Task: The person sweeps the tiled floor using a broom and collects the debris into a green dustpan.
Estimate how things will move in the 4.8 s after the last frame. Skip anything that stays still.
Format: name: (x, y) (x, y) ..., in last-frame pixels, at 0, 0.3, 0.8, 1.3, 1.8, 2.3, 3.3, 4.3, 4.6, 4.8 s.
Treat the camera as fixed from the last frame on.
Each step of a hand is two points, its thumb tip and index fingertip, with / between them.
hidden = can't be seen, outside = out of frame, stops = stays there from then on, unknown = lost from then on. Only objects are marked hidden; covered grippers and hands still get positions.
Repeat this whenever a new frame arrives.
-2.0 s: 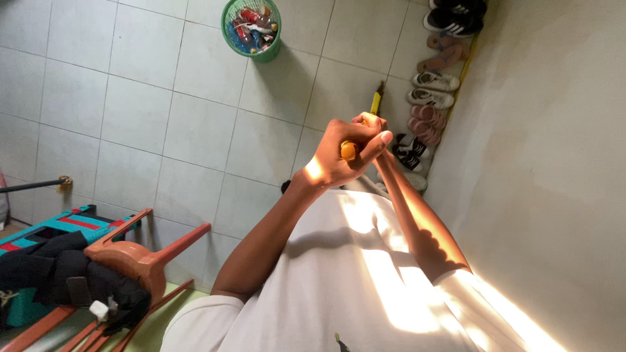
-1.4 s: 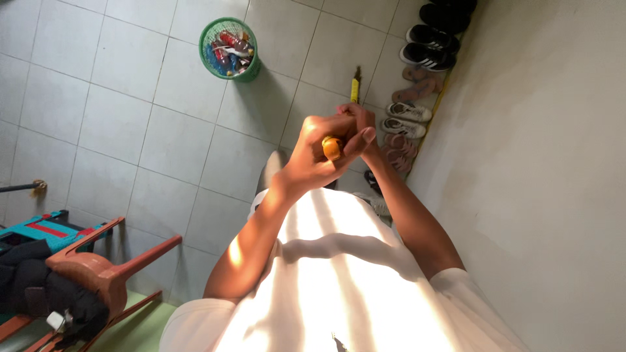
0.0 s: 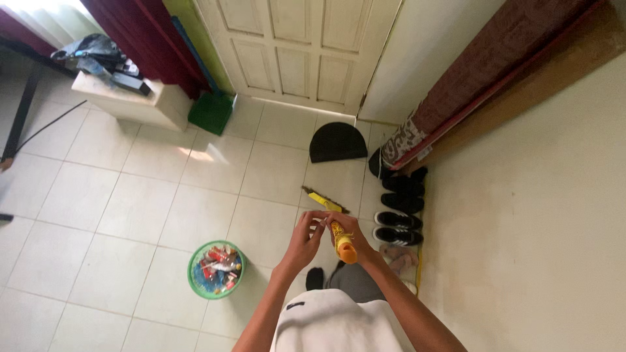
yellow broom with patterned handle: (335, 221) (337, 180) (342, 135) (340, 101) (314, 48) (293, 34) (321, 30) outside (338, 38) (356, 3)
left hand: (324, 224)/(326, 217) (321, 187)/(318, 181) (337, 150)/(330, 140) (340, 124)/(338, 115) (315, 90)/(313, 81) (293, 76)/(295, 68) (318, 72)/(320, 68) outside outside outside
right hand: (325, 231)/(328, 229) (334, 187)/(336, 184) (337, 121)/(348, 121) (342, 80)/(345, 72) outside outside outside outside (335, 30)/(341, 33) (341, 36)/(350, 40)

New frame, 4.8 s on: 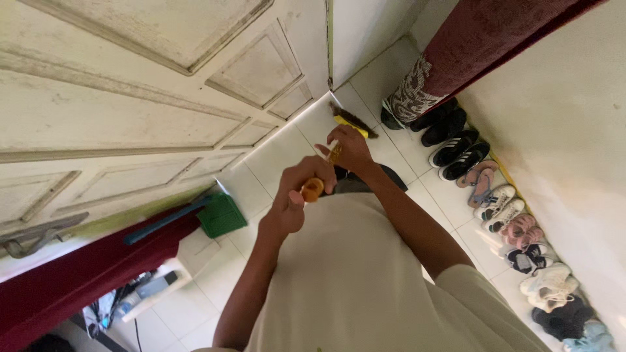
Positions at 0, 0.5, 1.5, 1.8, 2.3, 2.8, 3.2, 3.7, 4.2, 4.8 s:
yellow broom with patterned handle: (334, 153) (336, 117) (345, 81) (361, 77) (362, 73) (355, 87) (375, 75) (383, 78) (374, 79) (378, 83)
left hand: (290, 195)/(323, 189) (336, 145)/(320, 149) (320, 93)/(301, 97) (329, 88)/(311, 92) (345, 83)/(333, 92) (345, 104)/(327, 115) (377, 107)/(357, 117) (377, 99)/(361, 105) (370, 100)/(355, 108) (382, 113)/(359, 116)
right hand: (317, 148)/(332, 143) (331, 118)/(340, 114) (357, 90)/(356, 85) (374, 87)/(372, 83) (366, 81)/(363, 78) (351, 95)/(352, 97) (372, 84)/(374, 86) (377, 88)/(380, 89) (370, 77)/(371, 84) (365, 97)/(370, 98)

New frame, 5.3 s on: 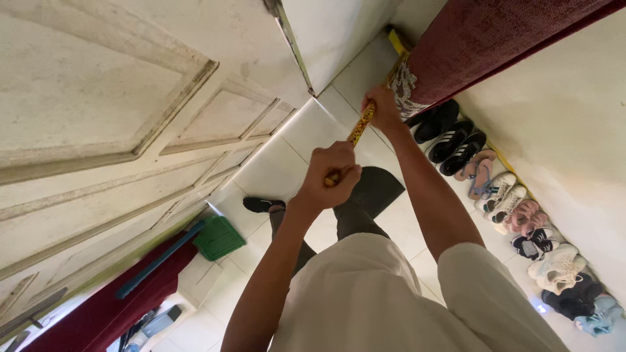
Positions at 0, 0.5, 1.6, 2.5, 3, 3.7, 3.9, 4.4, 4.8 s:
yellow broom with patterned handle: (369, 111) (358, 118) (347, 148) (327, 134) (320, 147) (316, 154) (317, 159) (331, 143) (337, 149)
left hand: (356, 170)/(336, 177) (358, 169)/(342, 175) (354, 209)/(337, 227) (287, 185)/(298, 203) (288, 219)/(280, 245) (294, 205)/(289, 224) (304, 210)/(303, 227) (311, 214)/(295, 231) (324, 210)/(304, 223)
right hand: (364, 105)/(366, 109) (354, 118)/(353, 120) (339, 140)/(339, 139) (332, 121)/(325, 121) (323, 132)/(319, 133) (316, 143)/(315, 143) (313, 150)/(314, 150) (338, 125)/(334, 126) (341, 131)/(339, 133)

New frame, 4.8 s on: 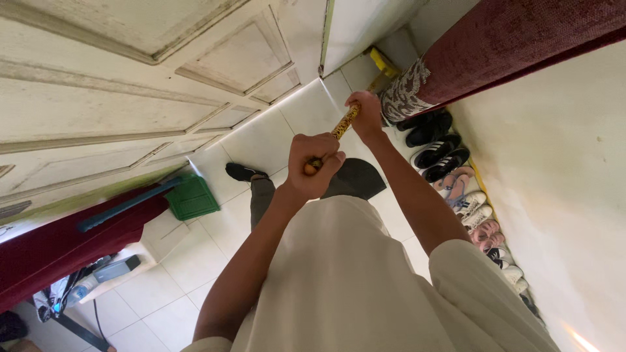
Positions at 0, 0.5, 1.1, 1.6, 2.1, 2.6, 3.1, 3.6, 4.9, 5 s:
yellow broom with patterned handle: (351, 112) (339, 120) (355, 106) (375, 99) (365, 100) (347, 111) (334, 133) (331, 163) (382, 181) (386, 176)
left hand: (337, 155)/(316, 163) (337, 154)/(320, 169) (336, 158)/(311, 169) (375, 140)/(350, 146) (365, 137)/(351, 146) (338, 145)/(326, 158) (333, 170)/(325, 188) (334, 216)/(322, 232) (413, 268)/(398, 281) (412, 256)/(397, 269)
right hand: (351, 104)/(349, 104) (333, 118)/(333, 121) (359, 100)/(353, 97) (377, 93)/(371, 88) (364, 100)/(359, 91) (344, 109)/(344, 111) (334, 127)/(334, 129) (333, 155)/(330, 153) (376, 149)/(378, 145) (381, 145)/(383, 142)

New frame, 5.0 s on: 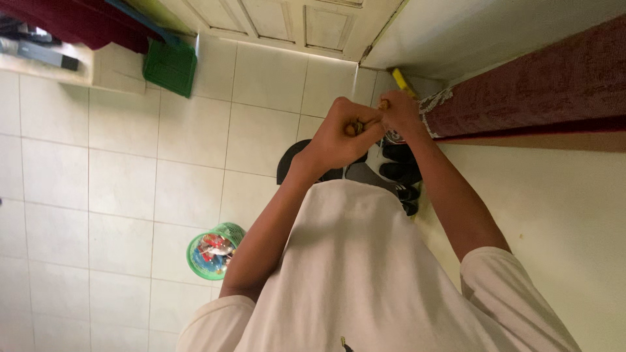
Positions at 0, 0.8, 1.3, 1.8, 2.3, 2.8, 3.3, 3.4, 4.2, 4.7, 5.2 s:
yellow broom with patterned handle: (382, 107) (445, 100) (431, 95) (418, 93) (389, 103) (396, 100) (381, 104) (378, 104) (345, 112) (353, 110) (372, 108)
left hand: (380, 126)/(359, 133) (495, 112)/(474, 121) (502, 103)/(475, 118) (496, 107)/(472, 120) (464, 123)/(437, 138) (434, 123)/(409, 140) (410, 123)/(390, 135) (406, 124)/(384, 134) (379, 143)/(358, 153) (386, 152)/(356, 163) (377, 110)/(370, 138)
right hand: (383, 109)/(386, 108) (409, 108)/(414, 111) (395, 101)/(402, 108) (382, 108)/(384, 102) (359, 116)/(361, 111) (375, 108)/(379, 107) (361, 112)/(365, 109) (358, 112)/(362, 110) (334, 110)/(331, 110) (340, 115)/(344, 112) (359, 116)/(365, 116)

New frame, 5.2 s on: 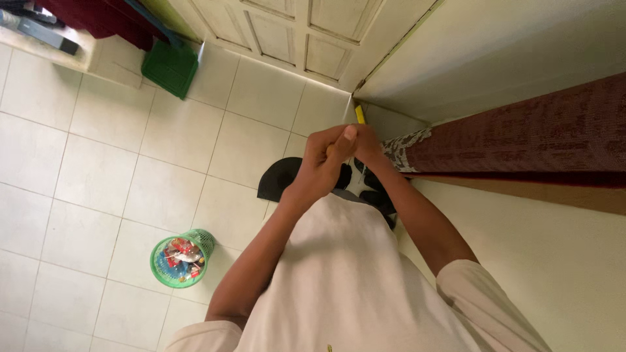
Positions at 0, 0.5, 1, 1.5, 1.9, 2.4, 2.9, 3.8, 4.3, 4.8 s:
yellow broom with patterned handle: (352, 132) (318, 137) (303, 139) (306, 153) (312, 189) (312, 243) (303, 250) (217, 257) (238, 237) (230, 228)
left hand: (350, 130)/(342, 156) (318, 145)/(308, 165) (311, 156)/(301, 172) (331, 184)/(324, 192) (349, 258)/(331, 270) (329, 338)/(317, 341) (310, 326)/(292, 330) (245, 334)/(224, 332) (143, 301)/(157, 286) (180, 235)/(182, 257)
right hand: (342, 139)/(348, 140) (319, 138)/(318, 140) (307, 143)/(311, 148) (305, 154)/(316, 162) (310, 175)/(308, 174) (308, 214)/(310, 217) (303, 229)/(304, 231) (238, 244)/(229, 224) (262, 211)/(262, 207) (243, 211)/(246, 206)

